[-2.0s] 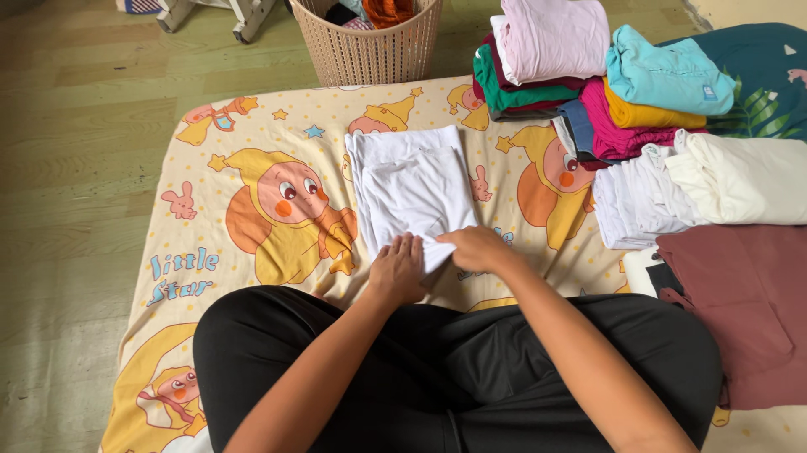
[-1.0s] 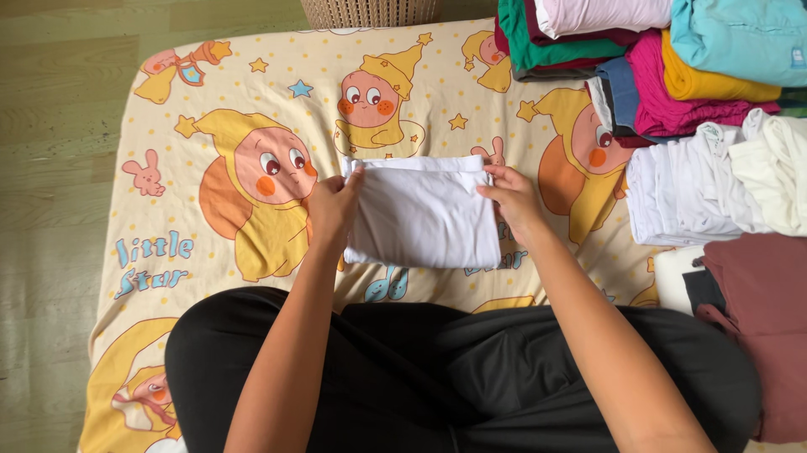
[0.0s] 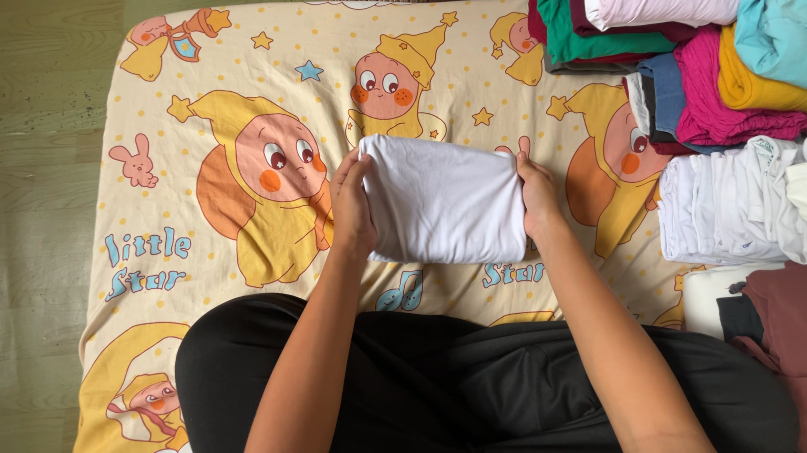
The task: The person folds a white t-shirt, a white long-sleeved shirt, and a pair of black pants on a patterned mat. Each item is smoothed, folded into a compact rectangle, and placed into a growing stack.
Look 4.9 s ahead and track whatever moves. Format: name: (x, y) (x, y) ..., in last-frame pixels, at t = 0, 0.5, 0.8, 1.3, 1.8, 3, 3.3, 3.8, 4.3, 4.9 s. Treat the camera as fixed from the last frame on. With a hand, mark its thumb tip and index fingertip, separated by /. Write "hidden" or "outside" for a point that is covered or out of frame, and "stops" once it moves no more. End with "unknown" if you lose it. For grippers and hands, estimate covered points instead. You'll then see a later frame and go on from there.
white t-shirt: (444, 201) (444, 209) (446, 210) (447, 215) (447, 229) (445, 225) (444, 221) (449, 225) (452, 213) (473, 242)
left hand: (365, 162)/(374, 152) (368, 184)/(372, 174) (368, 177)/(367, 163) (376, 198)/(363, 220) (359, 256)/(338, 244) (359, 197)/(368, 169) (358, 198)/(364, 156) (431, 212)/(428, 176) (402, 196)/(377, 164) (425, 212)/(423, 218)
right hand: (520, 154)/(500, 157) (509, 161)/(505, 164) (514, 162)/(511, 161) (515, 191)/(512, 192) (517, 235)/(523, 235) (506, 195)/(503, 176) (515, 187)/(514, 165) (444, 223)/(440, 184) (520, 197)/(537, 183) (512, 225)/(506, 221)

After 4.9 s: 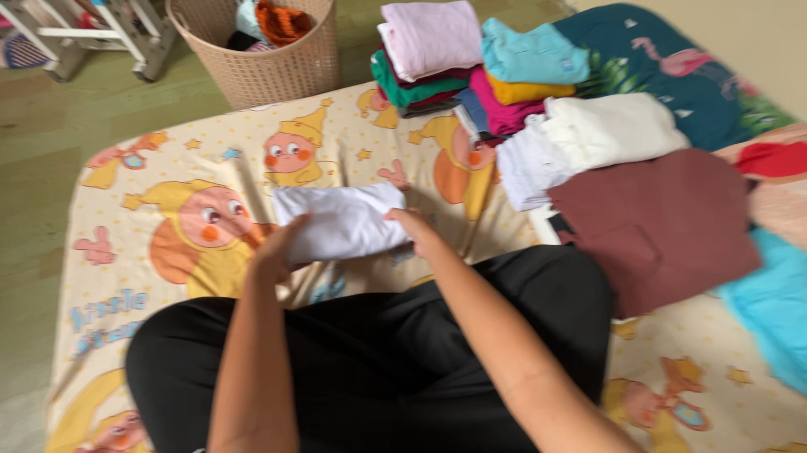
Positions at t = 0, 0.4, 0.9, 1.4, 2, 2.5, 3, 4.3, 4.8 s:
white t-shirt: (342, 221) (417, 139) (606, 144) (602, 152) (621, 174) stops
beige plastic laundry basket: (260, 45) (260, 45) (260, 45) (260, 45) (260, 45) (280, 46) (284, 55) (297, 88) (305, 58)
bundle of mixed clothes: (248, 42) (248, 42) (248, 42) (248, 42) (248, 42) (248, 42) (274, 95) (272, 103) (238, 18)
left hand: (310, 215)/(317, 227) (386, 128)/(394, 128) (613, 122)/(583, 109) (576, 160)/(561, 153) (346, 86)/(346, 90) (247, 45)/(249, 44) (221, 54)/(221, 50) (248, 82)/(219, 50) outside
right hand: (386, 217)/(386, 218) (504, 117)/(501, 109) (705, 114)/(694, 118) (688, 129)/(716, 113) (391, 99)/(389, 90) (295, 46)/(292, 37) (261, 86)/(255, 67) (292, 110)/(291, 106) (270, 18)/(275, 4)

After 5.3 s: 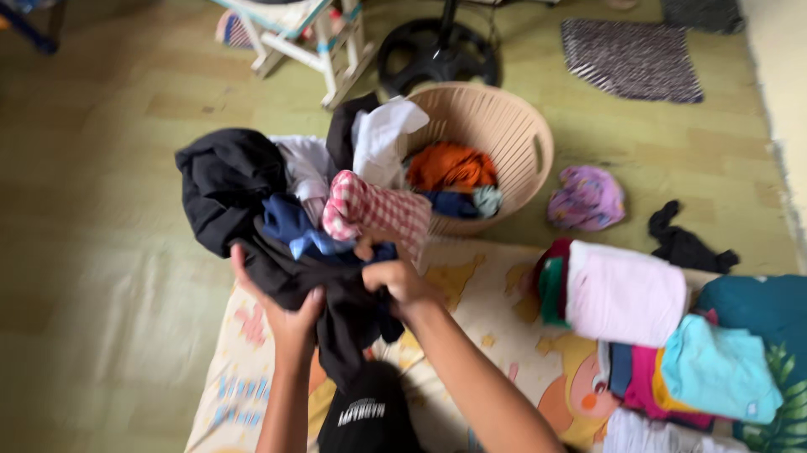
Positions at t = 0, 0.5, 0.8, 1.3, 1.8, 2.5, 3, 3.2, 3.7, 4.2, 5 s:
bundle of mixed clothes: (303, 208) (295, 263) (292, 276) (340, 299) stops
black pants: (330, 308) (264, 278) (258, 292) (310, 311) (421, 382) outside outside outside outside outside outside
left hand: (324, 289)/(245, 248) (315, 307)/(294, 277) (289, 293)/(294, 283) (387, 312)/(386, 305) (552, 438)/(552, 418) outside outside outside outside outside outside
right hand: (373, 280)/(371, 259) (350, 301)/(352, 282) (349, 308)/(350, 286) (366, 349)/(382, 297) (500, 377)/(490, 356) outside/(572, 448) (611, 397)/(608, 391) (539, 431)/(538, 406) outside/(534, 424) outside outside

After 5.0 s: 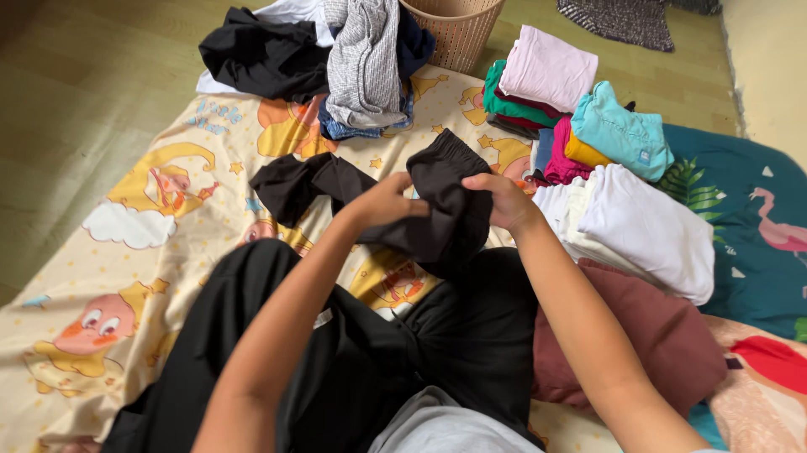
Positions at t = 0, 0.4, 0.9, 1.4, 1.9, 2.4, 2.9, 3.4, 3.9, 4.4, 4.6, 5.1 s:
black pants: (416, 214) (423, 159) (420, 158) (392, 208) (420, 250) (417, 248) (407, 218) (404, 207) (382, 191) (379, 198) (371, 189) (323, 154)
left hand: (427, 211)/(432, 188) (411, 148)/(414, 129) (355, 93)/(366, 96) (379, 258)/(381, 237) (416, 218)/(415, 198) (380, 181)/(367, 170) (301, 148)/(276, 135) (236, 190)/(226, 189) (285, 173)/(298, 182) (326, 194)/(313, 192) (314, 185)/(311, 194) (288, 157)/(276, 155)
right hand: (472, 180)/(448, 170) (498, 88)/(486, 68) (500, 124)/(497, 113) (542, 181)/(526, 167) (496, 209)/(501, 192) (488, 200)/(489, 199) (468, 159)/(475, 138) (325, 129)/(347, 115) (343, 168)/(340, 165) (353, 182)/(362, 170) (336, 151)/(333, 152) (208, 64)/(180, 32)

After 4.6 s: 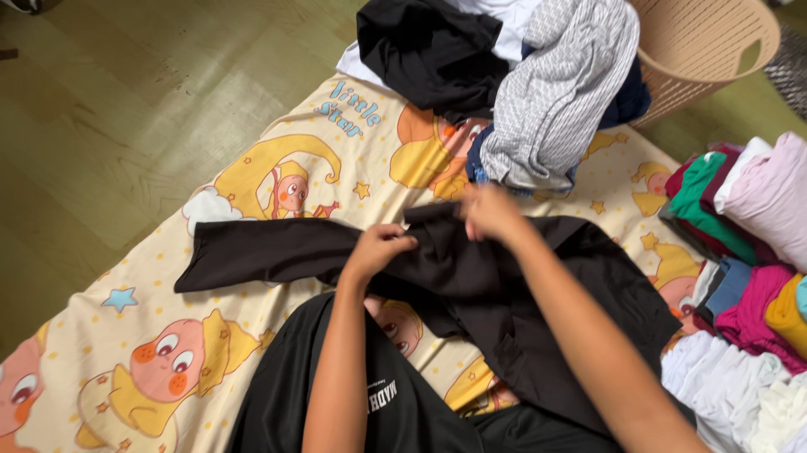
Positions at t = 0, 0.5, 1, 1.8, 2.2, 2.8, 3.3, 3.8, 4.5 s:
black pants: (485, 283) (447, 221) (465, 233) (507, 288) (485, 282) (454, 268) (481, 280) (483, 301) (492, 314)
left hand: (414, 240)/(406, 244) (400, 201)/(385, 185) (376, 198)/(374, 193) (270, 243)/(261, 234) (206, 261)/(239, 233) (203, 244)/(205, 239) (333, 204)/(316, 210) (196, 246)/(207, 229) (233, 142)/(246, 150)
right hand: (459, 209)/(453, 206) (348, 47)/outside (366, 177)/(361, 160) (482, 288)/(466, 283) (464, 275)/(452, 280) (454, 295)/(466, 260) (522, 402)/(490, 380) (574, 429)/(570, 407) (689, 438)/(688, 421)

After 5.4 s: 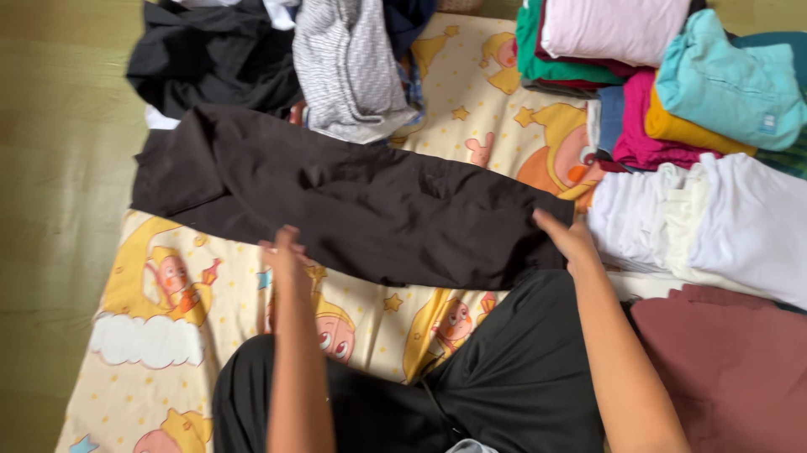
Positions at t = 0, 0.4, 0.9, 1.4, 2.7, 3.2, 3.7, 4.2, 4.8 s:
black pants: (359, 208) (377, 209) (377, 218) (390, 262) (300, 231) (258, 203) (289, 220) (273, 232) (269, 224)
left hand: (291, 228)/(274, 234) (374, 265)/(353, 255) (398, 280)/(370, 272) (390, 314)/(373, 289) (208, 214)/(199, 210) (52, 172)/(63, 162) (181, 205)/(168, 216) (176, 221)/(171, 223) (170, 220)/(180, 219)
right hand: (536, 215)/(558, 210) (569, 209)/(579, 196) (577, 229)/(574, 195) (620, 316)/(640, 269) (211, 157)/(200, 145) (169, 110)/(162, 106) (206, 155)/(194, 138) (203, 158)/(200, 152) (173, 132)/(165, 118)

